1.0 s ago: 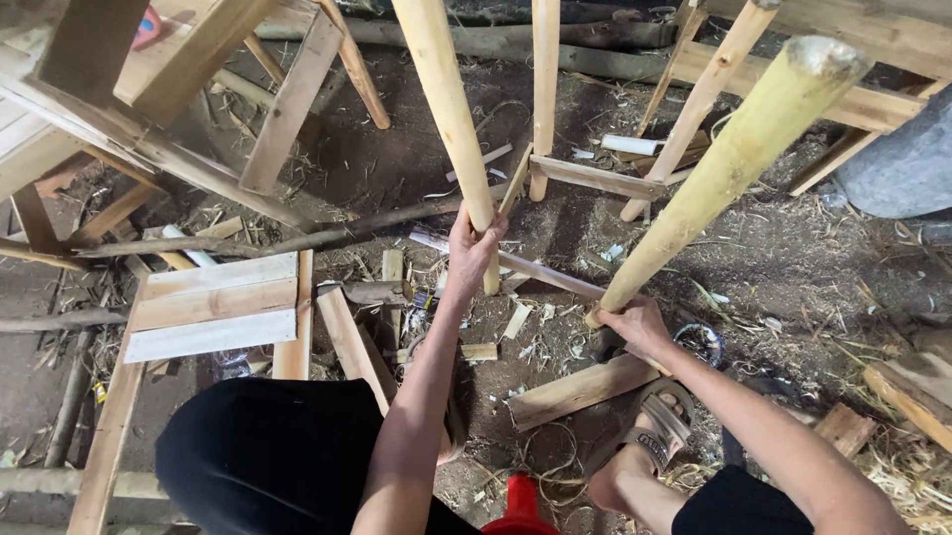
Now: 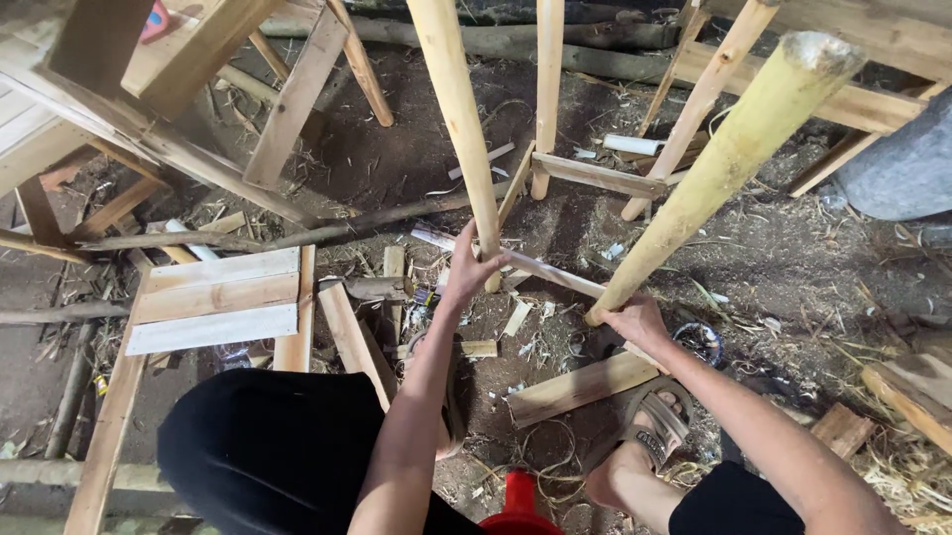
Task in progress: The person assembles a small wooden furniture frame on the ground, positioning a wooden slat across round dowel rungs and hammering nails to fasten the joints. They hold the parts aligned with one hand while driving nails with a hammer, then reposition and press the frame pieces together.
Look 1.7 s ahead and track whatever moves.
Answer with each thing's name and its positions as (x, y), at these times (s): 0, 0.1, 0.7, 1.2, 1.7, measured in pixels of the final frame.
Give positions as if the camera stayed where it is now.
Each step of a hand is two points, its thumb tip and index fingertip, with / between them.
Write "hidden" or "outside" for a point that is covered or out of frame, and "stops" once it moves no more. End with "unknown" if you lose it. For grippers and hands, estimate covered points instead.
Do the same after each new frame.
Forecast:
left hand: (525, 260)/(490, 216) (523, 265)/(484, 219) (508, 263)/(495, 243) (515, 264)/(495, 238) (504, 245)/(451, 220)

